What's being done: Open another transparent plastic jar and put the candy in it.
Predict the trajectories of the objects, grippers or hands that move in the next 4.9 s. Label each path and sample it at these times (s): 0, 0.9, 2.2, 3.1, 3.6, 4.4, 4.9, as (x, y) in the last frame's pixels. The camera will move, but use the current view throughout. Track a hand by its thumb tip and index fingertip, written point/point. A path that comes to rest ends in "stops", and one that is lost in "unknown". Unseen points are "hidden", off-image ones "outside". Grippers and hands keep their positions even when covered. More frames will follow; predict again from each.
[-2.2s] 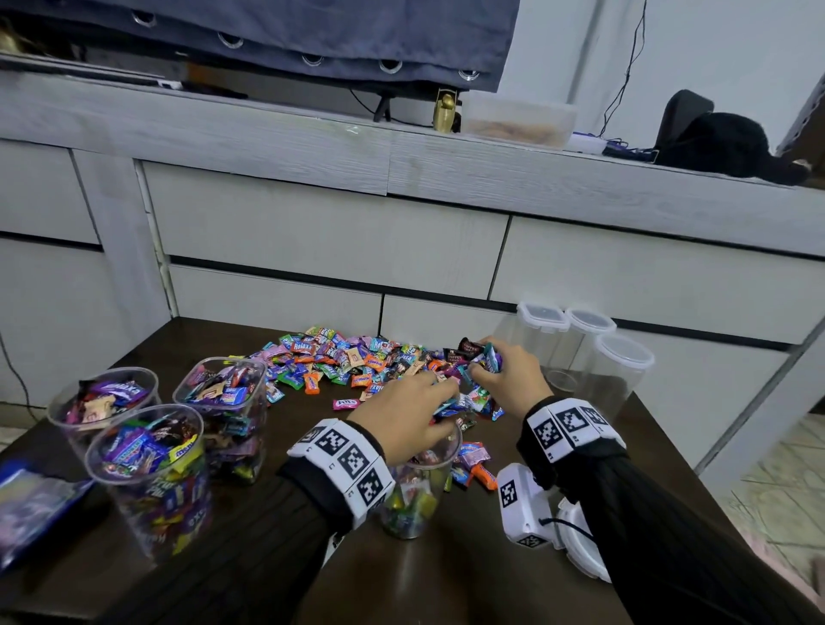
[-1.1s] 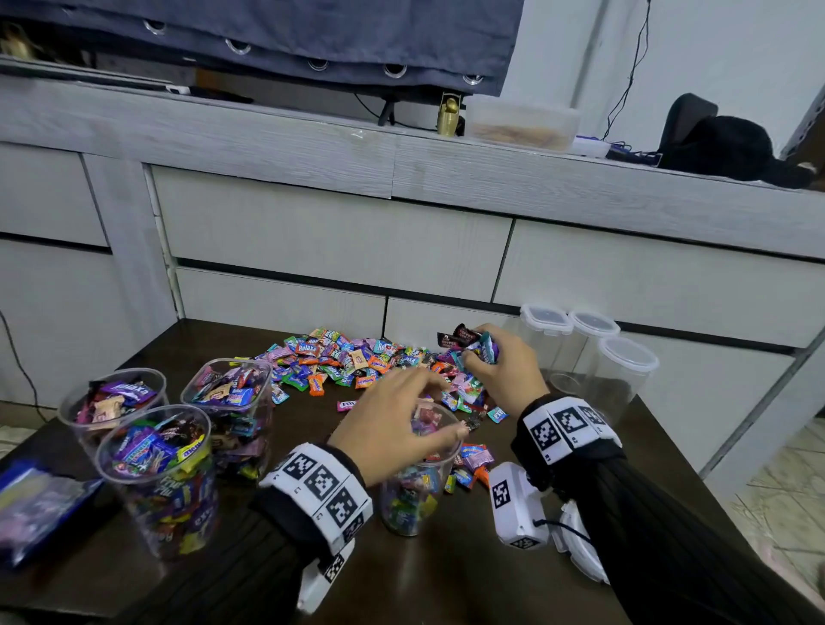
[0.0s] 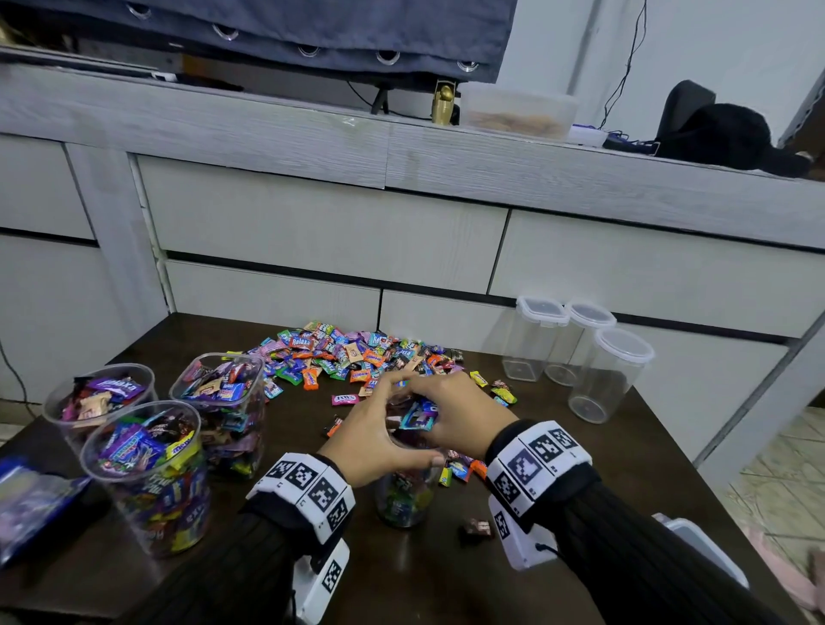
handful of wrapped candies: (415, 415) (411, 446) (411, 446) (411, 446) (411, 446) hidden hidden
handful of wrapped candies: hidden hidden hidden (366, 402) (367, 348) (430, 381) (427, 391)
handful of wrapped candies: hidden hidden hidden (446, 403) (475, 376) (484, 372) (483, 371)
left hand: (442, 460)/(420, 372) (361, 433)/(336, 400) (398, 429)/(395, 384) (371, 413)/(357, 392) (385, 359)/(366, 331) (445, 381)/(440, 365) (437, 395)/(435, 375)
right hand: (413, 420)/(393, 394) (465, 532)/(492, 466) (390, 430)/(400, 382) (445, 414)/(440, 390) (464, 387)/(485, 393) (462, 382)/(468, 381) (463, 379)/(475, 382)

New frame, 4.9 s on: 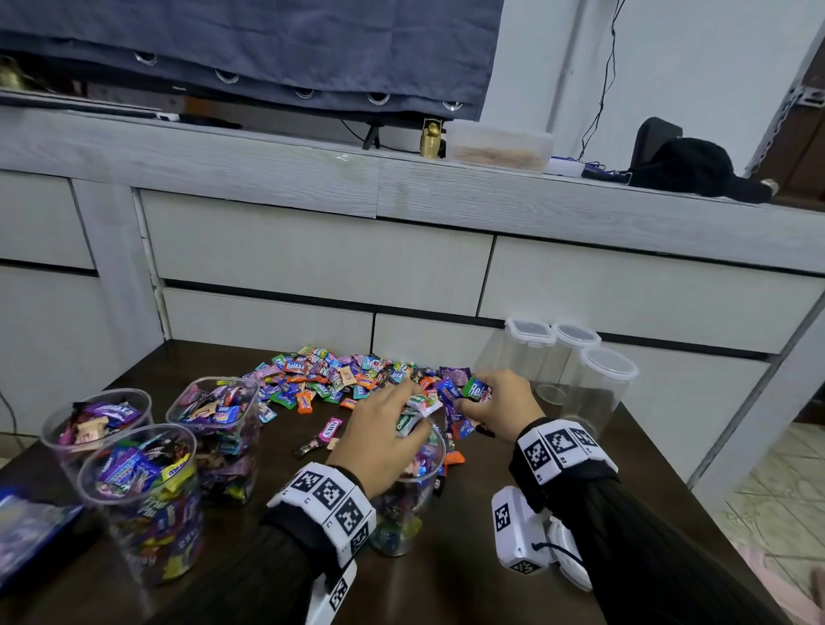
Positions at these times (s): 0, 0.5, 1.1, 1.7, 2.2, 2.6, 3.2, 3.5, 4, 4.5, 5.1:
clear round plastic jar: (406, 500) (406, 500) (406, 500) (400, 507) (399, 506) (397, 508) (397, 506) (398, 505) (399, 487) (410, 484) (524, 449)
handful of wrapped candies: (418, 410) (420, 429) (417, 444) (405, 455) hidden hidden hidden hidden hidden hidden hidden
handful of wrapped candies: (472, 390) (476, 387) (478, 389) (428, 411) (415, 413) (404, 433) (402, 444) (402, 444) (402, 444) (402, 444) hidden
left hand: (428, 414)/(426, 395) (426, 431)/(426, 421) (422, 450)/(429, 427) (433, 496)/(396, 371) (434, 482)/(413, 398) (428, 492)/(399, 379) (429, 487)/(397, 379) (428, 490)/(401, 386) (418, 503)/(394, 390) (423, 517)/(408, 425) (398, 549)/(389, 486)
right hand: (454, 398)/(464, 401) (455, 396)/(467, 398) (456, 396)/(464, 387) (415, 427)/(439, 422) (389, 426)/(404, 402) (377, 422)/(386, 418) (397, 383)/(390, 392) (400, 453)/(396, 412) (407, 434)/(404, 418) (384, 472)/(404, 400) (509, 437)/(525, 387)

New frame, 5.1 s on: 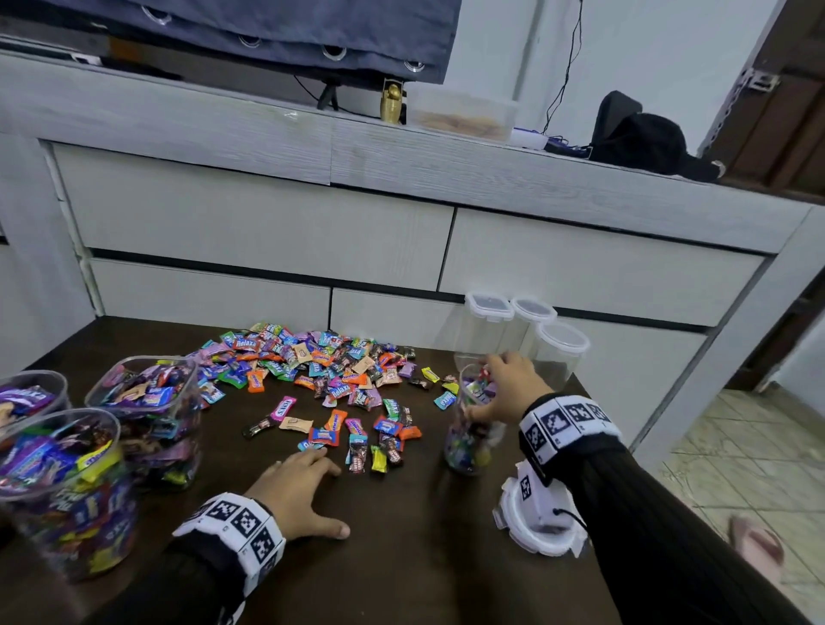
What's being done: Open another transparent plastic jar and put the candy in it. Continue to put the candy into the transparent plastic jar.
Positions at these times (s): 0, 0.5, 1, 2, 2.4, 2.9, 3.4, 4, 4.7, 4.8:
clear round plastic jar: (474, 423) (561, 422) (574, 408) stops
clear round plastic jar: (554, 361) (554, 361) (531, 366) (396, 467) (356, 496) (362, 501) (363, 494) (365, 491) (360, 501) (357, 495)
round clip-on jar lid: (563, 338) (563, 338) (544, 330) (399, 424) (367, 437) (374, 442) (374, 442) (375, 439) (370, 450) (362, 439)
left hand: (351, 525)/(344, 463) (350, 528)/(343, 466) (346, 500)/(339, 461) (385, 504)/(383, 411) (367, 504)/(376, 421) (372, 509)/(386, 428) (374, 512)/(385, 430) (376, 511)/(383, 430) (370, 518)/(376, 421) (378, 499)/(365, 411)
right hand: (463, 411)/(481, 361) (555, 399)/(579, 371) (541, 355)/(561, 343) (409, 468)/(409, 393) (351, 399)/(373, 402) (395, 392)/(390, 406) (382, 391)/(381, 405) (390, 381)/(408, 412) (364, 380)/(379, 400) (365, 396)/(386, 399)

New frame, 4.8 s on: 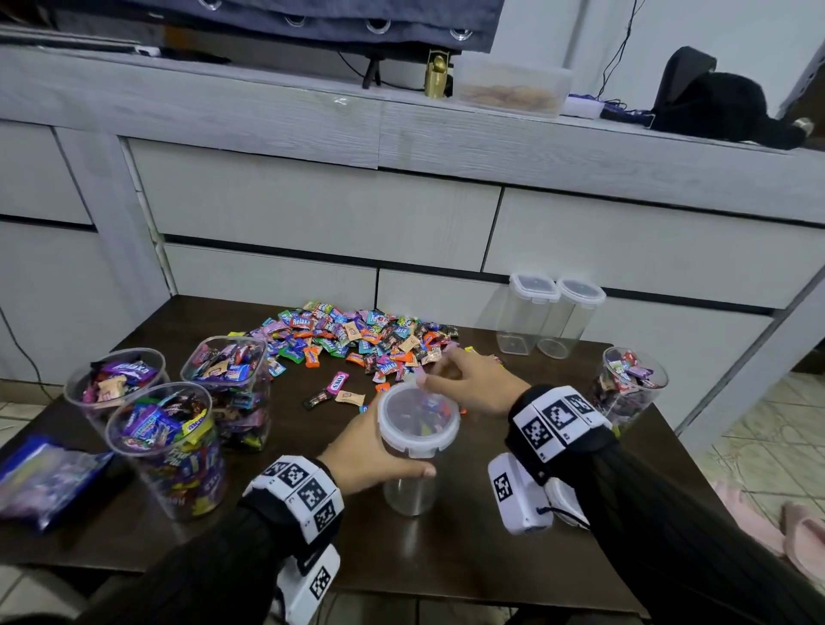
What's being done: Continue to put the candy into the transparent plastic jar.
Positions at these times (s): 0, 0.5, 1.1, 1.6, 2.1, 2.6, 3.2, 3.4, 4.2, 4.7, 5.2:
clear round plastic jar: (412, 466) (416, 465) (415, 463) (414, 458) (414, 457) (418, 448) stops
round clip-on jar lid: (418, 417) (425, 418) (423, 418) (427, 384) (574, 476) (594, 468) stops
left hand: (431, 470)/(417, 390) (417, 468)/(408, 381) (422, 476)/(426, 413) (421, 476)/(424, 398) (420, 489)/(425, 408) (350, 432)/(337, 390) (364, 403)/(317, 362) (376, 394)/(336, 358) (399, 384)/(385, 346) (402, 402)/(391, 350) (385, 367)/(375, 358)
right hand: (417, 377)/(436, 380) (422, 381)/(435, 396) (419, 383)/(443, 394) (402, 396)/(413, 359) (543, 472)/(574, 438) (469, 441)/(501, 389) (422, 401)/(469, 359) (424, 387)/(472, 350) (394, 374)/(398, 348) (394, 384)/(399, 353) (431, 370)/(421, 357)

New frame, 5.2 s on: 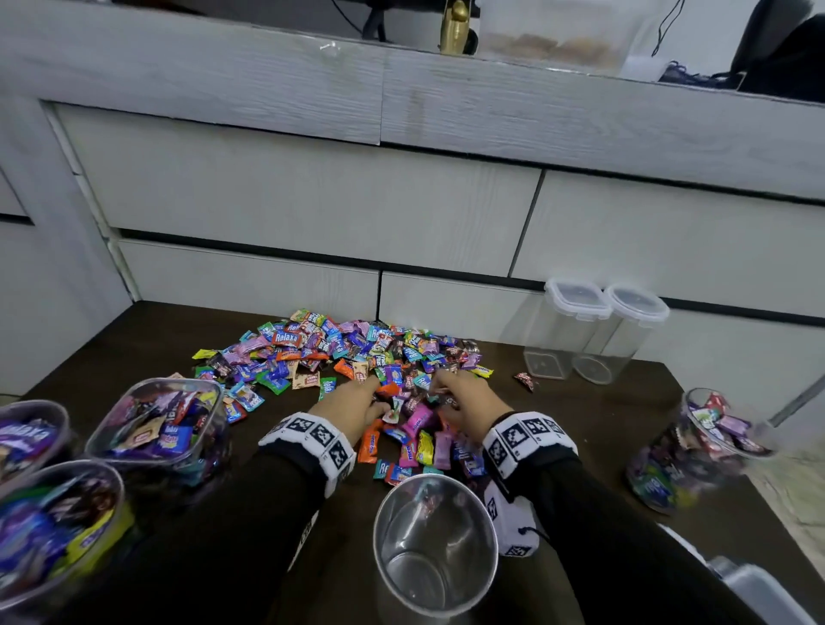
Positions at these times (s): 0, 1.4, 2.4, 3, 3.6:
handful of wrapped candies: (384, 399) (474, 446) (443, 553) hidden hidden
handful of wrapped candies: (442, 397) (517, 388) (516, 373) (434, 481) (417, 527)
left hand: (387, 400)/(376, 386) (494, 444)/(485, 443) (494, 506)/(482, 464) (464, 567)/(432, 390) (361, 415)/(328, 383)
right hand: (446, 406)/(433, 387) (509, 400)/(495, 382) (494, 384)/(486, 369) (411, 494)/(398, 462) (457, 465)/(509, 404)

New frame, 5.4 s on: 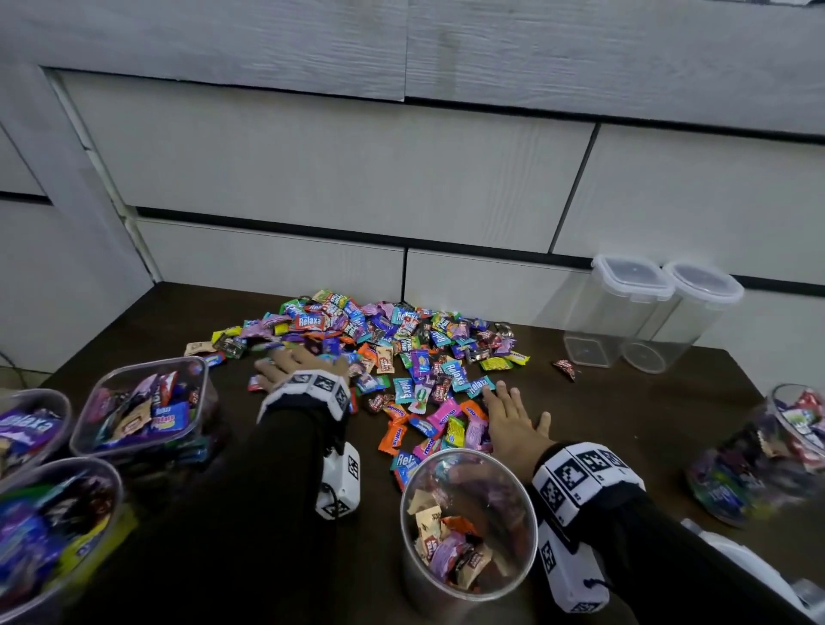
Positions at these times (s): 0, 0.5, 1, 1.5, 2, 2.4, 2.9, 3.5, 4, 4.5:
handful of wrapped candies: hidden hidden (409, 393) (386, 374) (424, 338) (481, 418) (482, 433) (492, 462) (482, 474) (471, 513)
handful of wrapped candies: hidden hidden (442, 394) (493, 376) (537, 364) (555, 386) (565, 380) (568, 372) (570, 363) (493, 428)
left hand: (342, 357)/(283, 349) (406, 470)/(403, 365) (409, 422)/(412, 378) (396, 381)/(379, 357) (439, 344)/(418, 326) (508, 429)/(485, 403) (512, 438)/(496, 418) (512, 476)/(498, 418) (515, 498)/(495, 450) (519, 583)/(451, 368)
right hand: (451, 470)/(487, 386) (418, 449)/(434, 373) (448, 433)/(437, 396) (496, 387)/(481, 377) (514, 372)/(511, 358) (540, 394)/(531, 375) (553, 388)/(546, 369) (561, 379)/(551, 360) (558, 369)/(548, 349) (488, 431)/(469, 410)

